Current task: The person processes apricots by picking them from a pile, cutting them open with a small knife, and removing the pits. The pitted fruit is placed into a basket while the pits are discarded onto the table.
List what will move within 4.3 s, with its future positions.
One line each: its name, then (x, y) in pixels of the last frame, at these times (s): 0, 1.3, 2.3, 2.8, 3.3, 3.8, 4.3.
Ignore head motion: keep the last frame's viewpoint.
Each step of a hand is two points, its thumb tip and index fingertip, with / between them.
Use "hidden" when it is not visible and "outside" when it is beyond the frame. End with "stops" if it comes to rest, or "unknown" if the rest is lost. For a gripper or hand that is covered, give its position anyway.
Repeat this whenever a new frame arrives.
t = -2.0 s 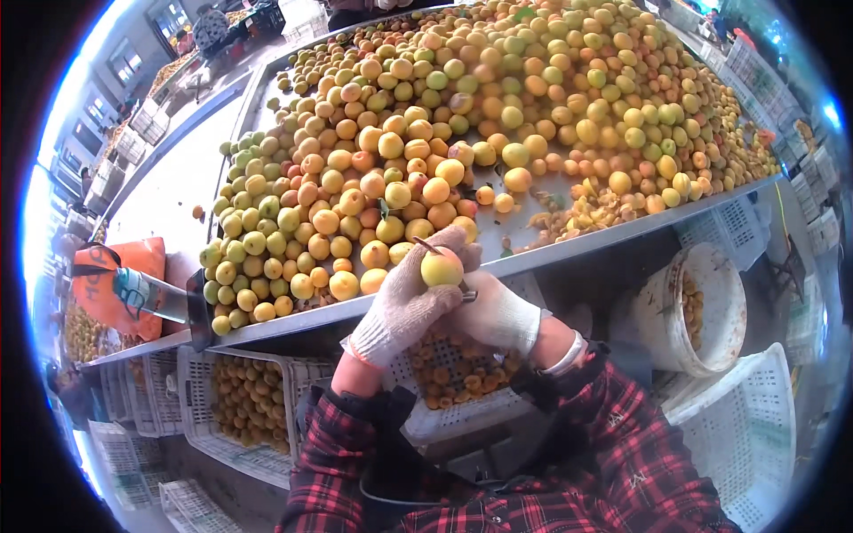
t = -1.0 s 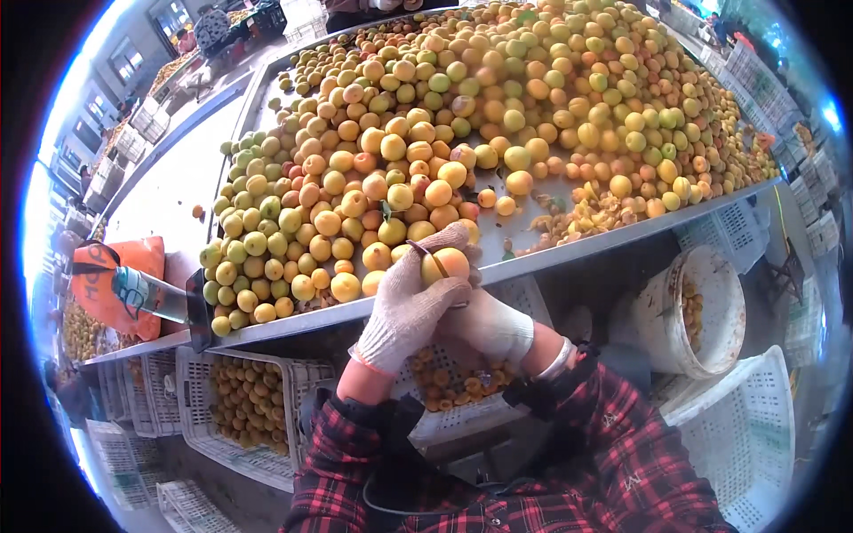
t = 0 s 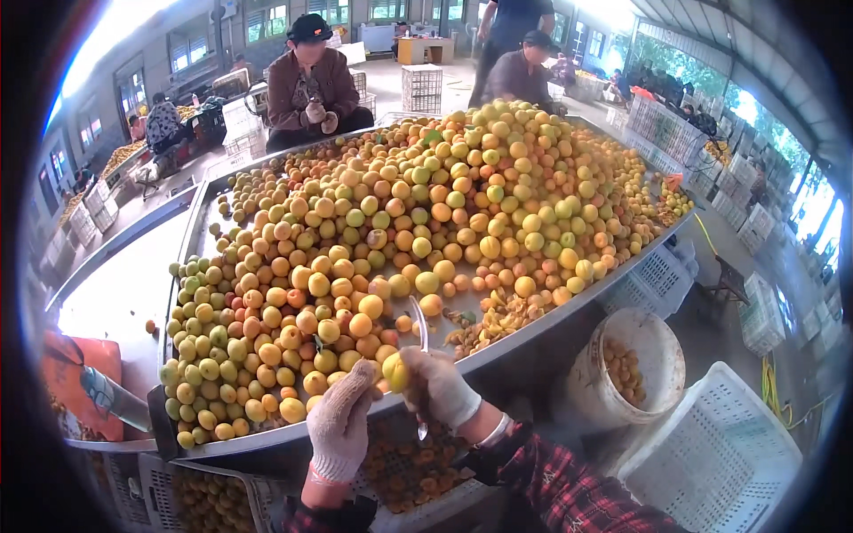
small curved knife: (424, 349) (393, 371) (376, 385) (378, 397) (388, 389) (479, 332) (465, 349)
yellow-green apricot: (396, 370) (359, 391) (360, 386) (354, 380) (339, 384) (396, 400) (408, 403)
left hand: (370, 406)/(363, 371) (348, 386)/(347, 354) (344, 373)/(349, 343) (326, 358)/(343, 339) (310, 363)/(339, 342) (370, 370)/(396, 358) (388, 376)/(405, 367)
right hand: (402, 350)/(403, 371) (373, 390)/(367, 397) (357, 387)/(358, 386) (359, 398)/(357, 388) (372, 407)/(369, 403) (474, 307)/(439, 319) (428, 339)/(415, 353)

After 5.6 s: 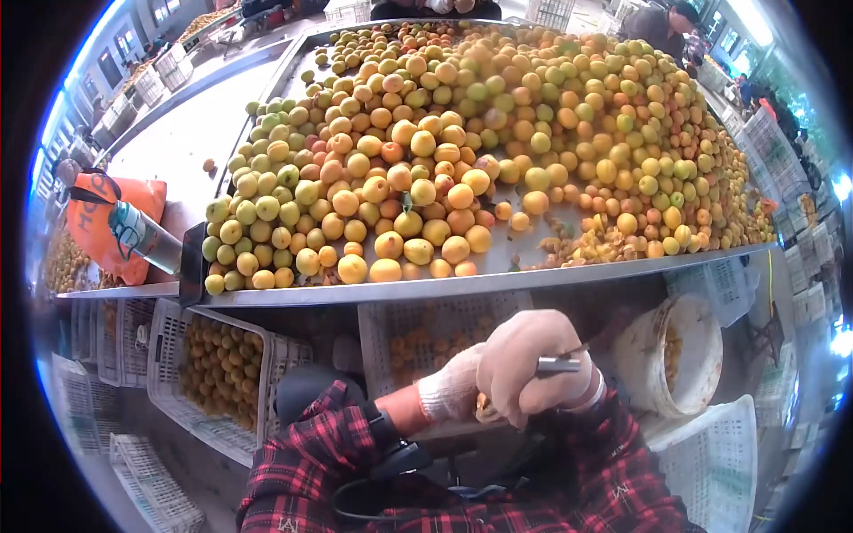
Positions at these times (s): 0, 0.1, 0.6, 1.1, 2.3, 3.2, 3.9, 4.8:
small curved knife: (576, 354) (590, 315) (494, 257) (481, 263) (558, 234) (503, 231) (465, 258) (451, 257)
yellow-green apricot: (488, 405) (492, 386) (452, 266) (453, 268) (489, 352) hidden hidden hidden
yellow-orange apricot: (389, 245) (389, 245) (389, 245) (389, 245) (389, 245) (392, 219) (443, 240) (447, 256)
left hand: (515, 390)/(529, 355) (510, 359)/(520, 330) (441, 252)/(444, 213) (461, 256)/(447, 210) (479, 297)/(486, 274) (385, 212)/(394, 200) (434, 245)/(447, 213) (458, 270)/(451, 230)
right hand: (525, 410)/(509, 401) (552, 341)/(521, 356) (469, 265)/(470, 265) (452, 268)/(464, 257) (542, 227)/(549, 213) (499, 244)/(484, 247) (458, 270)/(447, 268) (448, 288)/(461, 279)

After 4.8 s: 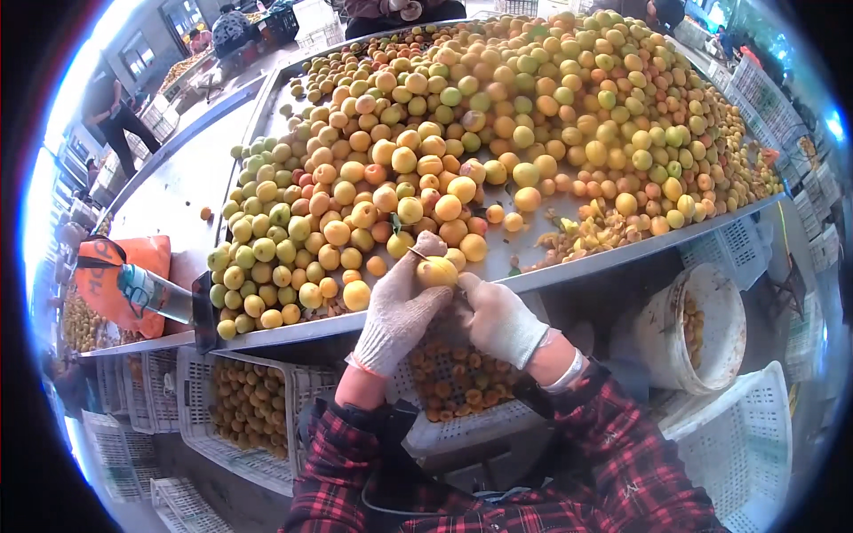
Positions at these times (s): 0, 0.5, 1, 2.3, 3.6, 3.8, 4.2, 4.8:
small curved knife: (443, 272) (444, 281) (445, 279) (449, 283) (482, 258) (486, 260) (497, 278) (483, 256)
yellow-orange apricot: (436, 273) (429, 275) (430, 272) (412, 287) (460, 303) (460, 296) (441, 277) (458, 288)
left hand: (448, 286)/(437, 246) (451, 288)/(434, 240) (451, 284)/(433, 240) (409, 303)/(421, 232) (477, 338)/(469, 249) (471, 323)/(465, 256) (454, 305)/(437, 240) (466, 305)/(458, 237)
right hand: (444, 303)/(457, 292) (441, 306)/(454, 296) (444, 299)/(454, 289) (433, 320)/(425, 308) (461, 280)/(454, 285) (467, 279)/(473, 284) (496, 307)/(490, 302) (469, 262)/(453, 288)

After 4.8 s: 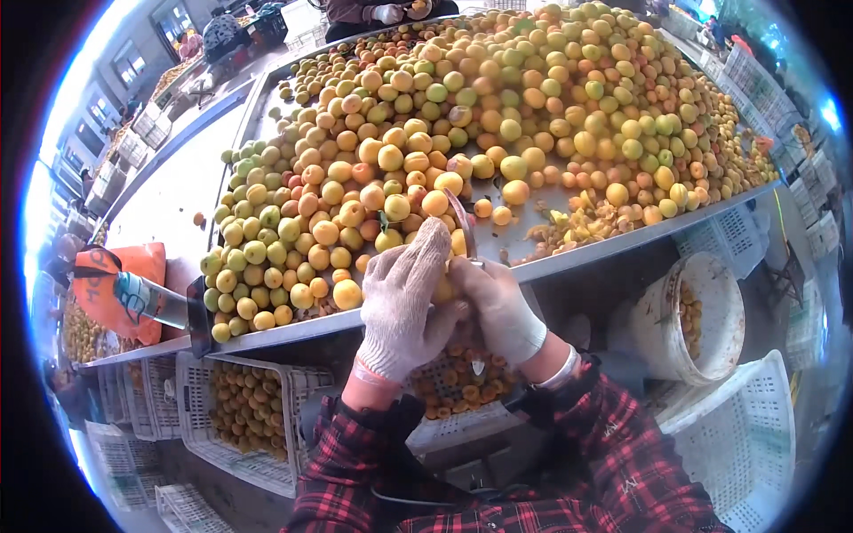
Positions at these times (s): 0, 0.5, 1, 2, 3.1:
small curved knife: (471, 251) (469, 253) (460, 274) (572, 213) (583, 216)
yellow-orange apricot: (444, 282) (436, 268) (418, 279) (469, 308) (481, 310)
left hand: (455, 300)/(443, 231) (422, 255)/(445, 243) (380, 250)/(426, 252) (451, 271)/(459, 291) (482, 276)/(479, 291)
right hand: (456, 256)/(441, 283) (446, 269)/(443, 272) (434, 295)/(433, 292) (574, 183)/(540, 195) (571, 185)/(539, 199)

